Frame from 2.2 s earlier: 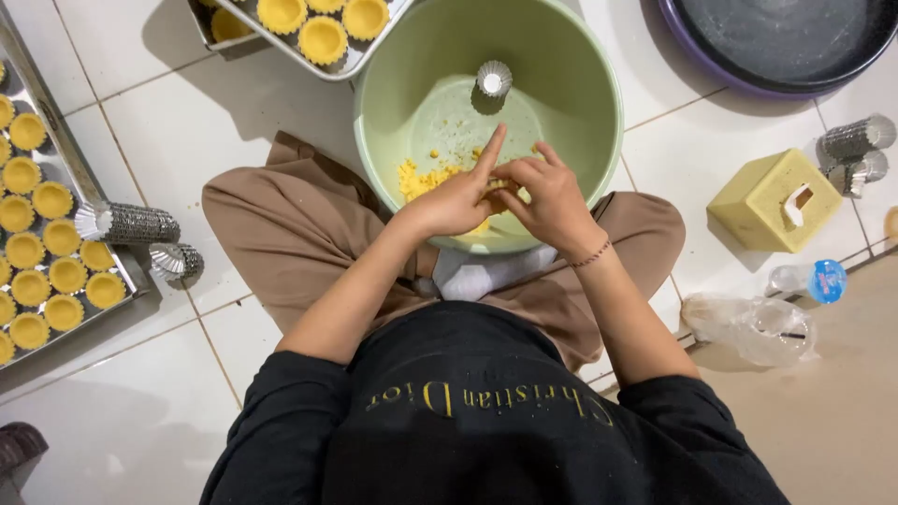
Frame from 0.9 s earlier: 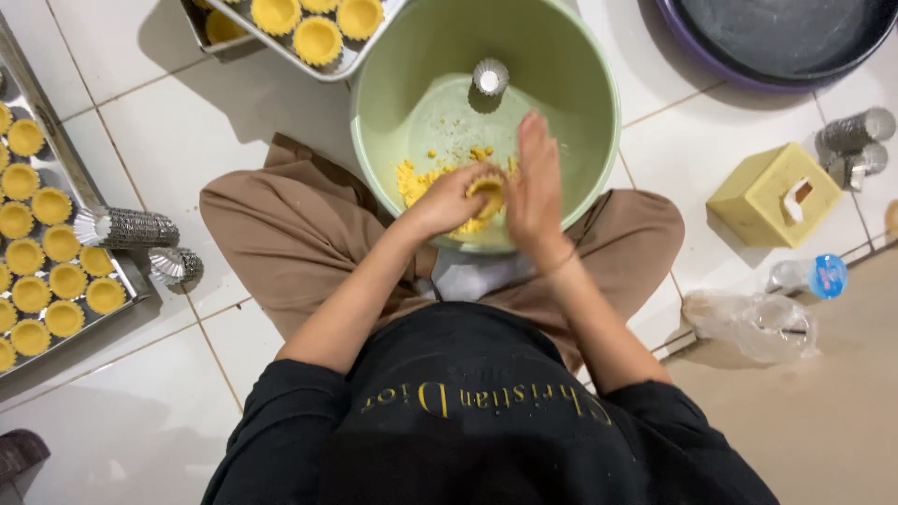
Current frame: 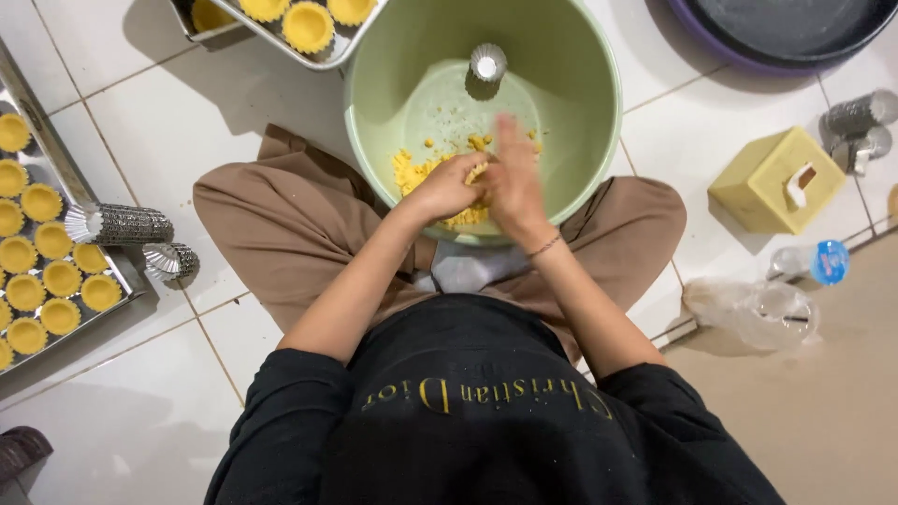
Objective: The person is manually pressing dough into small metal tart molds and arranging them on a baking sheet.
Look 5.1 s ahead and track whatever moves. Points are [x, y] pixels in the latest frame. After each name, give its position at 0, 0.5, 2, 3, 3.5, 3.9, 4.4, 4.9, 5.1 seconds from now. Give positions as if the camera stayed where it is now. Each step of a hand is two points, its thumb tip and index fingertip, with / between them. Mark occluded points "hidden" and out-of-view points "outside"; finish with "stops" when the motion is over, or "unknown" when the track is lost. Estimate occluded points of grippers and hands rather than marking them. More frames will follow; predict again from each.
left hand: [492, 194]/[498, 170] [484, 179]/[497, 145] [478, 164]/[481, 144] [482, 186]/[494, 134] [486, 190]/[484, 123] [480, 184]/[483, 123] [484, 187]/[487, 121] [483, 183]/[491, 127] [483, 190]/[497, 124]
right hand: [489, 174]/[502, 119] [475, 172]/[507, 116] [494, 171]/[508, 99] [482, 177]/[492, 156] stops

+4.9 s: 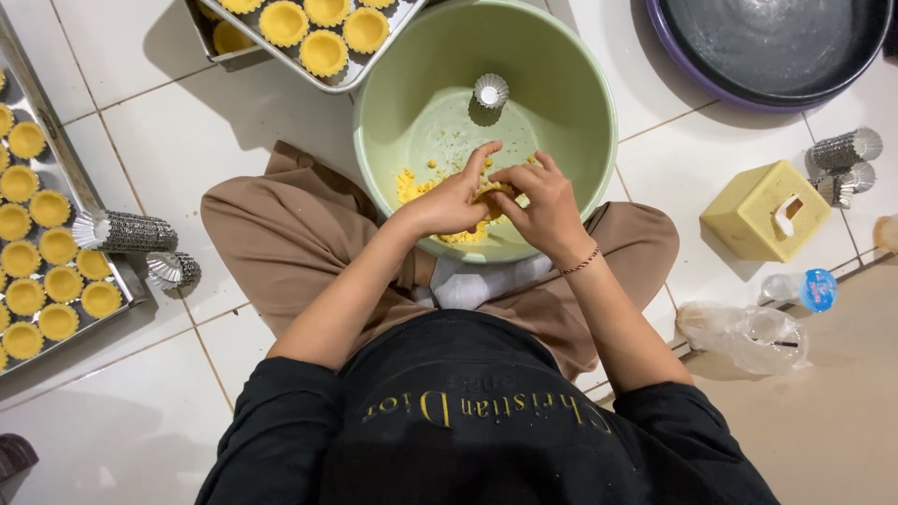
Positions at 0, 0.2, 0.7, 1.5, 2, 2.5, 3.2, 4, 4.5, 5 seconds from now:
dough-lined fluted tart mold: [492, 198] [489, 195] [490, 192] [491, 196] [490, 209] [484, 204] [490, 195] [487, 180] [495, 189] [490, 192]
left hand: [488, 201]/[497, 149] [488, 207]/[503, 146] [476, 146]/[507, 135] [500, 207]/[482, 126] [493, 211]/[504, 190] [488, 215]/[498, 193] [487, 202]/[490, 148] [466, 149]/[484, 134] [482, 178]/[483, 125] [495, 203]/[489, 132]
right hand: [492, 193]/[493, 180] [492, 194]/[493, 178] [502, 176]/[502, 159] [500, 188]/[501, 180] [522, 184]/[538, 138] [490, 232]/[489, 163] [490, 191]/[492, 180] [513, 156]/[492, 112] [481, 224]/[493, 152] [494, 186]/[499, 177]

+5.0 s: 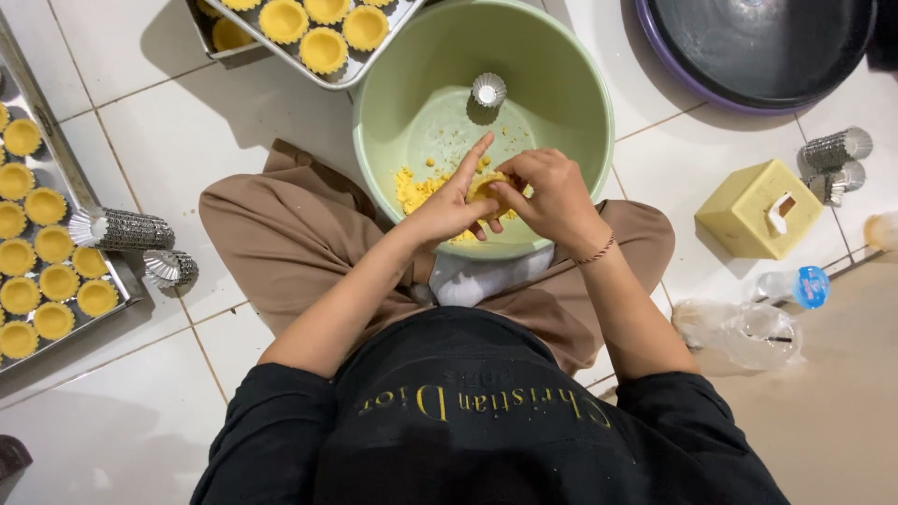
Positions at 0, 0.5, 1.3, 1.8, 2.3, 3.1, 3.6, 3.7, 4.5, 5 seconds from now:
dough-lined fluted tart mold: [490, 192] [477, 186] [491, 185] [484, 197] [492, 212] [495, 186] [498, 194] [498, 195] [504, 188] [502, 199]
left hand: [495, 203]/[489, 134] [456, 148]/[488, 133] [487, 170]/[492, 127] [489, 211]/[478, 131] [485, 221]/[491, 148] [487, 160]/[492, 129] [498, 207]/[502, 135] [490, 206]/[501, 138] [500, 178]/[503, 128] [490, 212]/[500, 138]
right hand: [494, 186]/[499, 177] [520, 155]/[505, 166] [492, 179]/[505, 159] [490, 189]/[494, 183] [489, 203]/[496, 190] [497, 182]/[502, 147] [497, 189]/[502, 173] [497, 191]/[504, 175] [502, 179]/[507, 160] [494, 204]/[500, 177]

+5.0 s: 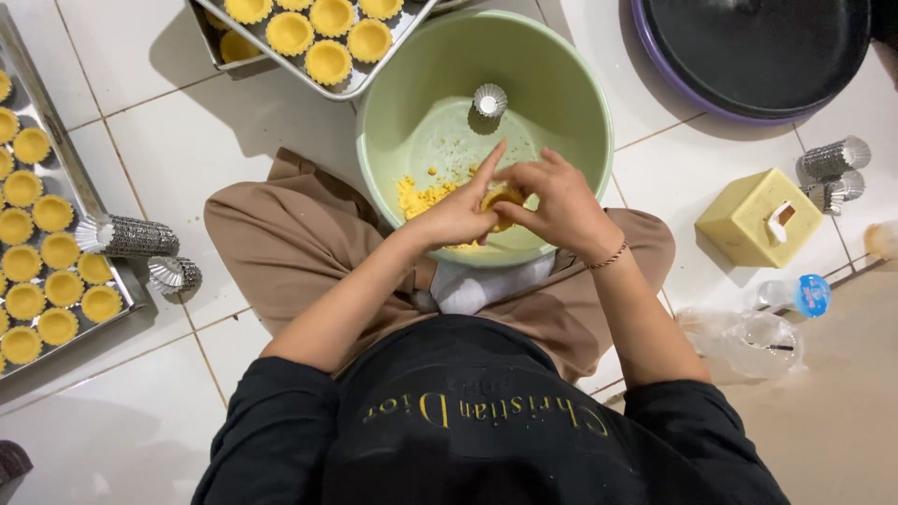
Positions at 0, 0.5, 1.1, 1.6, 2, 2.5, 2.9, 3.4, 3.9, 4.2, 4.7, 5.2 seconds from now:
dough-lined fluted tart mold: [502, 205] [508, 187] [502, 194] [506, 187] [499, 200] [491, 181] [500, 188] [491, 163] [490, 189] [505, 176] [504, 185] [501, 199]
left hand: [490, 217]/[500, 144] [471, 158]/[512, 145] [488, 161]/[500, 136] [505, 200]/[493, 133] [492, 211]/[491, 123] [452, 146]/[491, 131] [502, 204]/[493, 125] [446, 127]/[498, 119] [454, 111]/[486, 136] [496, 189]/[504, 128] [500, 195]/[499, 123] [490, 213]/[501, 122]
right hand: [494, 209]/[500, 182] [542, 154]/[518, 115] [511, 188]/[518, 170] [513, 189]/[511, 169] [500, 202]/[504, 176] [531, 143]/[507, 110] [498, 182]/[502, 167] [500, 174]/[513, 96] [493, 209]/[480, 154] [516, 191]/[512, 143] [510, 182]/[516, 167] [510, 191]/[511, 179]

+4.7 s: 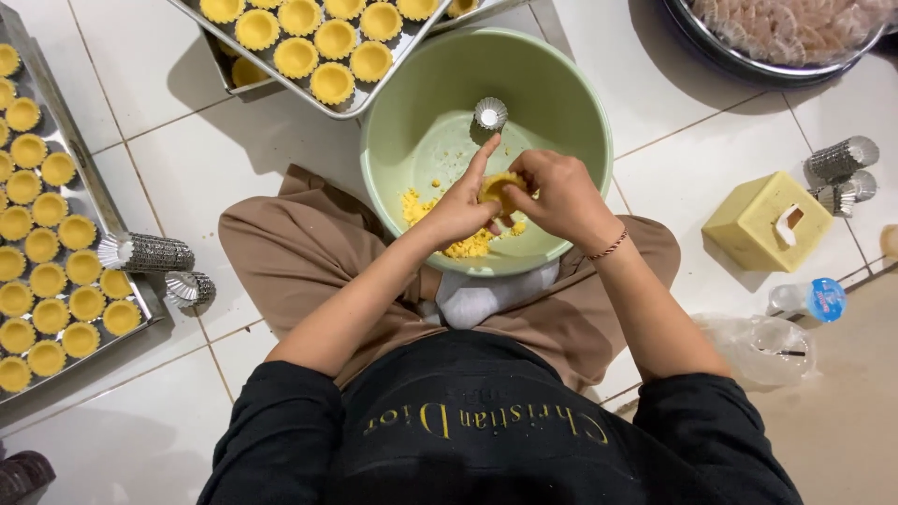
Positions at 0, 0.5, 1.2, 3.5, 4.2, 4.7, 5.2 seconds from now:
large green plastic basin: [487, 151] [487, 151] [487, 151] [487, 151] [489, 169] [494, 173] [495, 174]
left hand: [498, 204]/[496, 134] [489, 222]/[497, 134] [460, 160]/[497, 146] [334, 179]/[326, 175] [375, 171]/[368, 164] [379, 169]/[375, 162] [382, 162]/[377, 152]
right hand: [507, 191]/[513, 177] [508, 201]/[508, 189] [498, 227]/[488, 164] outside [465, 232]/[466, 221] [463, 279]/[482, 276] [455, 274]/[454, 274]

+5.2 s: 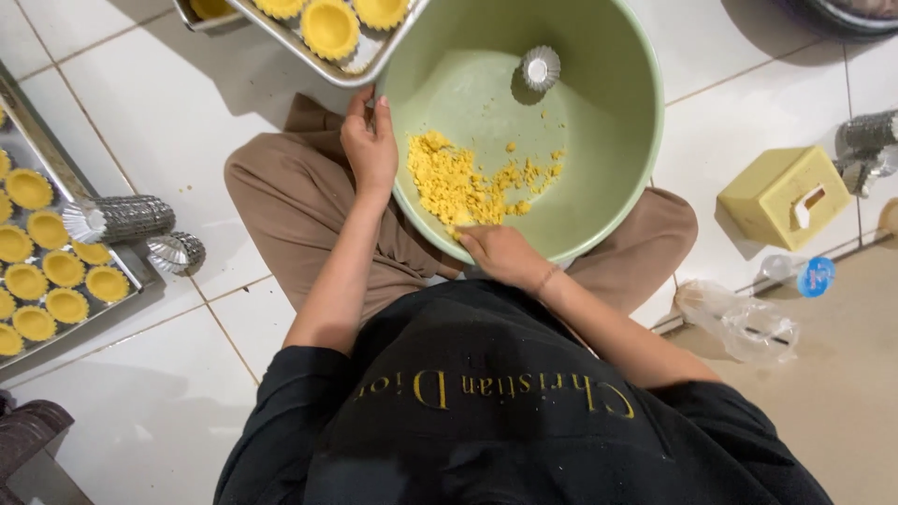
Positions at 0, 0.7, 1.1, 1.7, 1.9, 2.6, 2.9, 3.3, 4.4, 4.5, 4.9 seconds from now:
lump of yellow dough: hidden [444, 229] [496, 189] [515, 174] [522, 155] [471, 231] [508, 216] [527, 173] [469, 237] [468, 232] [460, 239]
empty fluted metal tart mold: [540, 67] [540, 67] [540, 67] [540, 67] [540, 67] [540, 67] [540, 67] [540, 67] [544, 87] [543, 82] [441, 148]
left hand: [384, 102]/[377, 87] [385, 135]/[371, 85] [455, 156]/[430, 109] [512, 148]/[531, 152] [511, 166]/[520, 128] [455, 181]/[455, 161] [506, 224]/[509, 161] [537, 166]/[532, 145] [533, 71]/[547, 53] [534, 75]/[539, 56] [439, 153]/[445, 125]
right hand: [464, 237]/[461, 231] [432, 226]/[439, 222] [508, 151]/[479, 165] [518, 164]/[506, 147] [511, 161]/[510, 136] [457, 231]/[471, 243] [512, 179]/[496, 210] [533, 132]/[507, 142] [460, 240]/[455, 232] [463, 244]/[455, 229] [446, 249]/[464, 246]

